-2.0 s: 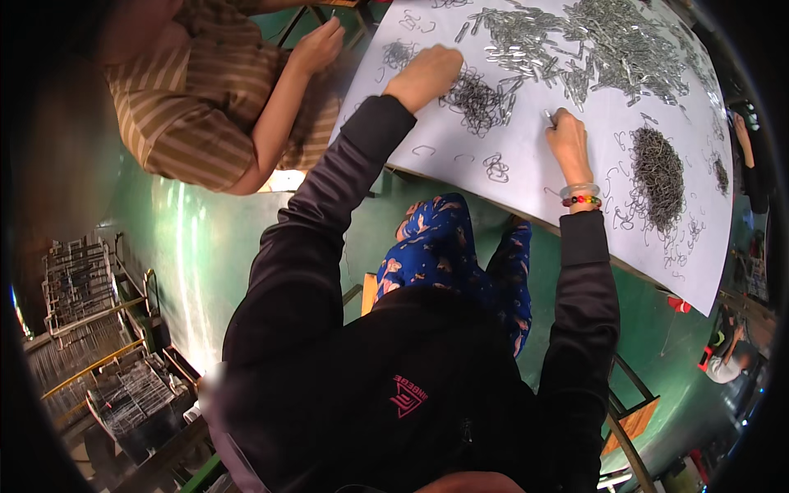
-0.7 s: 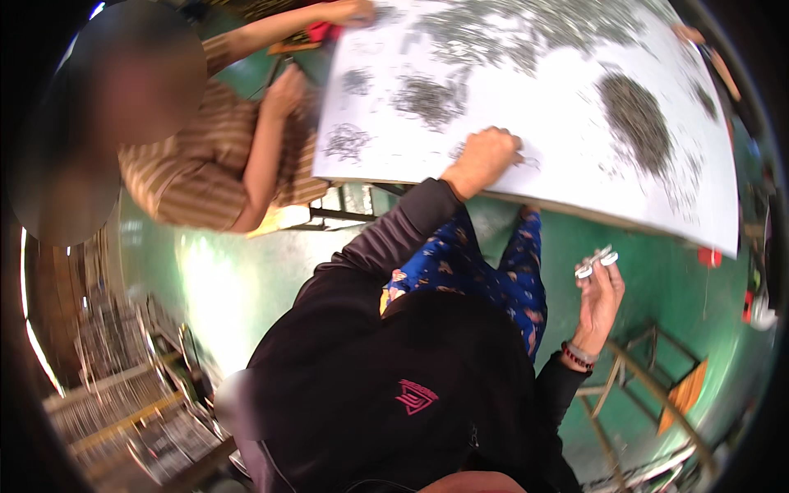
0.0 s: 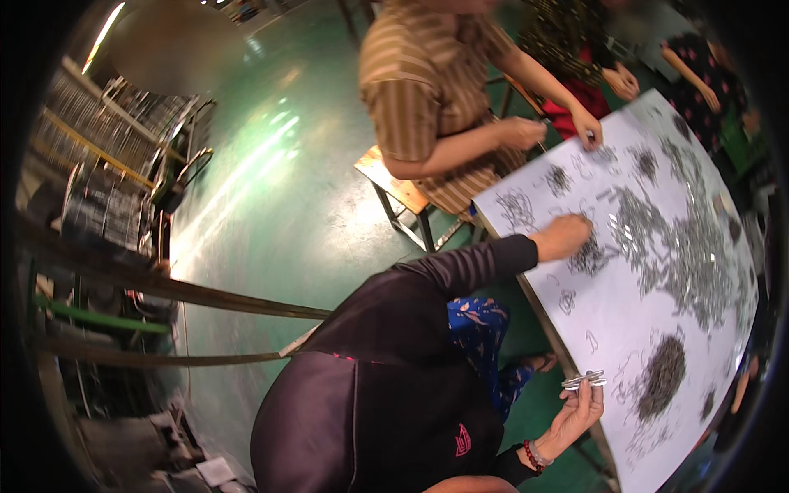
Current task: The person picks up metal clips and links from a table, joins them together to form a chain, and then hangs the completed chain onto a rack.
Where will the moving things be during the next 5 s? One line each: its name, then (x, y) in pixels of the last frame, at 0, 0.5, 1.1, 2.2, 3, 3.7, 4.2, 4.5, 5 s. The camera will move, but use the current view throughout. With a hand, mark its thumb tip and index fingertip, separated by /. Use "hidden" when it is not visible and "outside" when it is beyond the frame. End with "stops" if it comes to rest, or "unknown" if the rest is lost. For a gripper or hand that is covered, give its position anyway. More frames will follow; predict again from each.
long metal link chain: (583, 381) (593, 348) (611, 370) (610, 380) (596, 403) (577, 402) (576, 395) (584, 398) (568, 387)
left hand: (580, 240)/(581, 233) (608, 336)/(607, 328) (598, 364)/(600, 358) (579, 367)/(585, 350) (599, 233)/(600, 224) (617, 268)/(614, 262) (590, 397)/(588, 392) (590, 394)/(590, 388) (572, 399)/(573, 392)
right hand: (588, 378)/(587, 372) (593, 345)/(595, 340) (619, 372)/(623, 364) (611, 379)/(619, 378) (596, 405)/(603, 405) (581, 404)/(588, 403) (572, 398)/(581, 397) (579, 405)/(584, 401) (638, 293)/(640, 289)

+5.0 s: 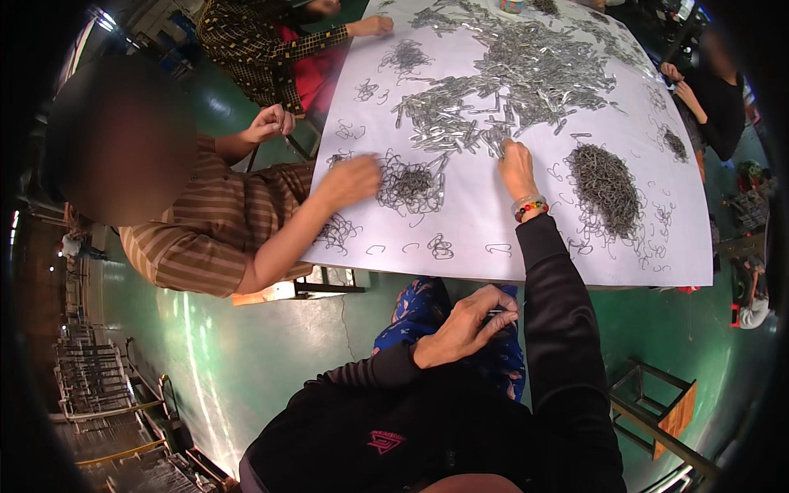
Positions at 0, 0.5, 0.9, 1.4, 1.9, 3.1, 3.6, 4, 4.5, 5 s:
long metal link chain: (499, 312) (498, 294) (523, 295) (522, 294) (512, 284) (504, 293) (518, 295) (524, 286) (527, 296) (523, 286)
flat silver metal link: hidden hidden hidden hidden hidden (492, 207) (538, 267) hidden hidden hidden
left hand: (512, 317)/(510, 309) (509, 301)/(505, 291) (505, 313)/(503, 290) (431, 222)/(424, 219) (506, 286)/(503, 276) (494, 298)/(495, 291) (510, 303)/(510, 292) (414, 211)/(414, 205) (420, 174)/(416, 171) (521, 289)/(519, 278)
right hand: (502, 151)/(502, 145) (525, 259)/(526, 252) (533, 288)/(537, 279) (526, 295)/(531, 288) (506, 299)/(511, 293) (491, 213)/(493, 206) (534, 276)/(540, 268) (531, 284)/(537, 278) (535, 286)/(539, 280) (516, 291)/(524, 286)

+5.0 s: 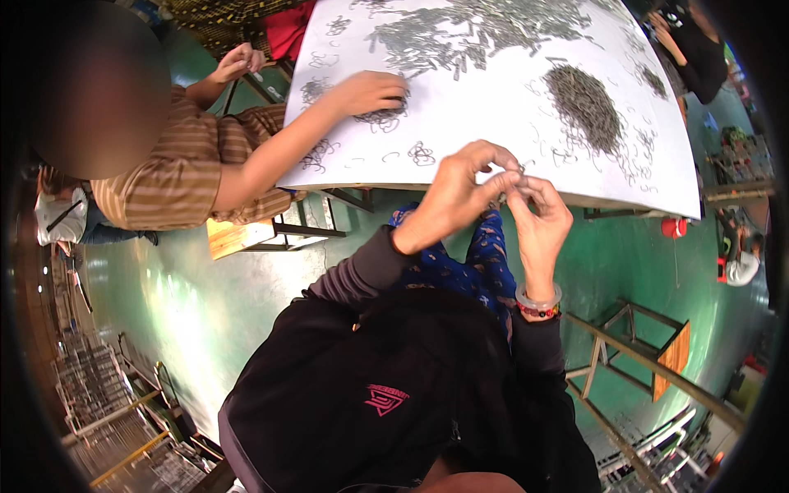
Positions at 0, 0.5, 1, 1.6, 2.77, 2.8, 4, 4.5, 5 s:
long metal link chain: (515, 180) (509, 182) (530, 180) (498, 196) (518, 175) (513, 175) (503, 199) (511, 191) (492, 187)
flat silver metal link: hidden hidden hidden hidden (486, 113) (486, 113) (486, 113) (486, 113) (500, 129)
left hand: (514, 180)/(510, 170) (508, 185)/(503, 174) (512, 184)/(507, 175) (498, 204)/(498, 196) (480, 180)/(472, 162) (471, 174)/(463, 156) (508, 187)/(504, 178) (506, 199)/(505, 193) (498, 187)/(497, 183)
right hand: (508, 187)/(516, 182) (508, 196)/(515, 189) (559, 176)/(545, 171) (481, 84)/(479, 76) (528, 172)/(531, 164) (527, 172)/(530, 164) (506, 201)/(509, 191) (510, 124)/(509, 125) (500, 141)/(501, 133)

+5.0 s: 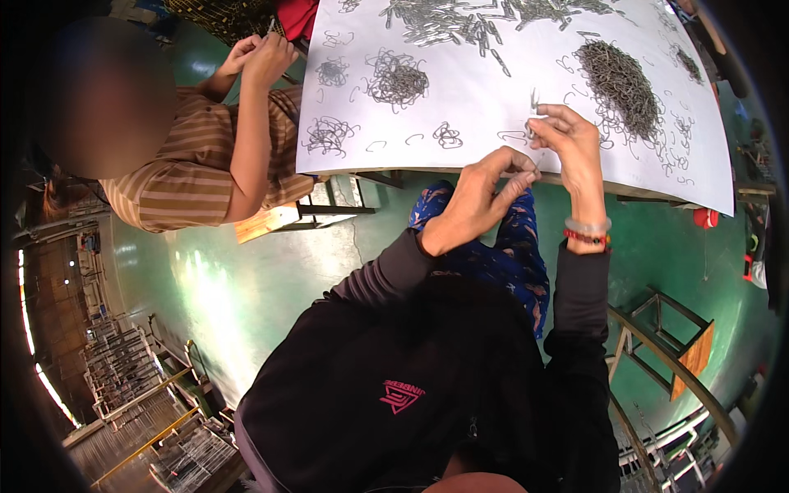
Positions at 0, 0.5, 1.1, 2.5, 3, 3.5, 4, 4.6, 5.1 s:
long metal link chain: (524, 176) (555, 158) (549, 167) (552, 187) (545, 186) (568, 177) (569, 170) (567, 190) (575, 209)
flat silver metal link: (533, 111) (569, 136) hidden hidden hidden hidden hidden hidden hidden
left hand: (530, 177)/(529, 171) (522, 173)/(517, 146) (389, 81)/(385, 81) (551, 195)/(549, 187) (552, 200)/(550, 192) (551, 193)/(550, 182) (543, 197)/(542, 184) (412, 100)/(405, 99) (393, 59)/(391, 57)
right hand: (533, 123)/(533, 115) (557, 153)/(566, 141) (556, 156)/(564, 142) (564, 119)/(558, 113) (520, 88)/(521, 82) (578, 164)/(572, 157) (571, 178)/(573, 167) (578, 190)/(582, 183) (604, 210)/(615, 201)

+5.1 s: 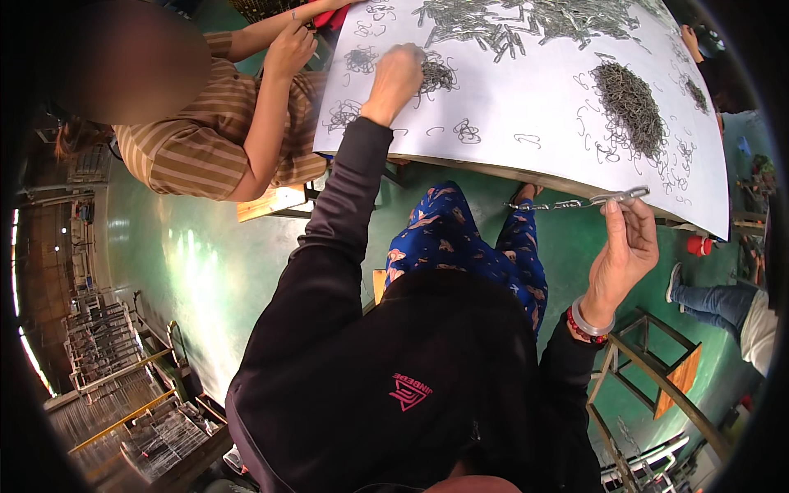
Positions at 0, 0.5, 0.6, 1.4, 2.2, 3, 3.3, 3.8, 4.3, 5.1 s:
long metal link chain: (584, 202) (570, 209) (576, 211) (566, 205) (576, 186) (567, 190) (617, 194) (699, 358) (690, 477) hidden
left hand: (421, 55)/(419, 54) (379, 111)/(377, 108) (360, 108)/(356, 105) (399, 101)/(393, 100) (418, 73)/(416, 71) (591, 166)/(586, 155) (610, 187)/(611, 173) (663, 215)/(668, 212) (552, 203)/(551, 204) (544, 196)/(540, 195)
right hand: (611, 204)/(621, 197) (594, 211)/(600, 209) (596, 215)/(602, 210) (587, 206)/(599, 189) (574, 196)/(581, 191) (576, 187)/(585, 175) (598, 199)/(625, 185) (724, 357)/(736, 359) unknown

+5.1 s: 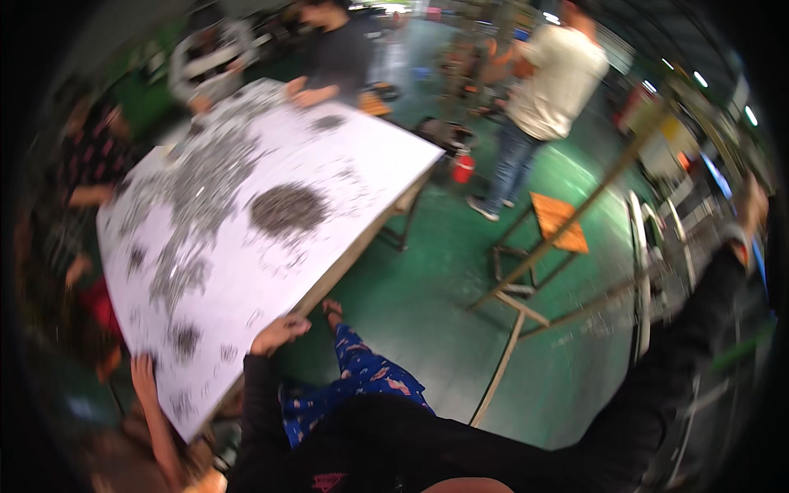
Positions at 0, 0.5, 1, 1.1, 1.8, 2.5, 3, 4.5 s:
left hand: (306, 327)/(308, 327) (325, 342)/(325, 340) (203, 355)/(200, 362) (205, 349)/(201, 353) (176, 343)/(174, 340) (206, 317)/(211, 315) (208, 312)/(212, 311) (226, 329)/(225, 328)
right hand: (744, 169)/(746, 167) (673, 134)/(679, 126) (222, 272)/(223, 263) (210, 267)/(215, 256) (228, 288)/(225, 283) (225, 304)/(228, 303) (229, 312)/(229, 308) (224, 310)/(224, 302)

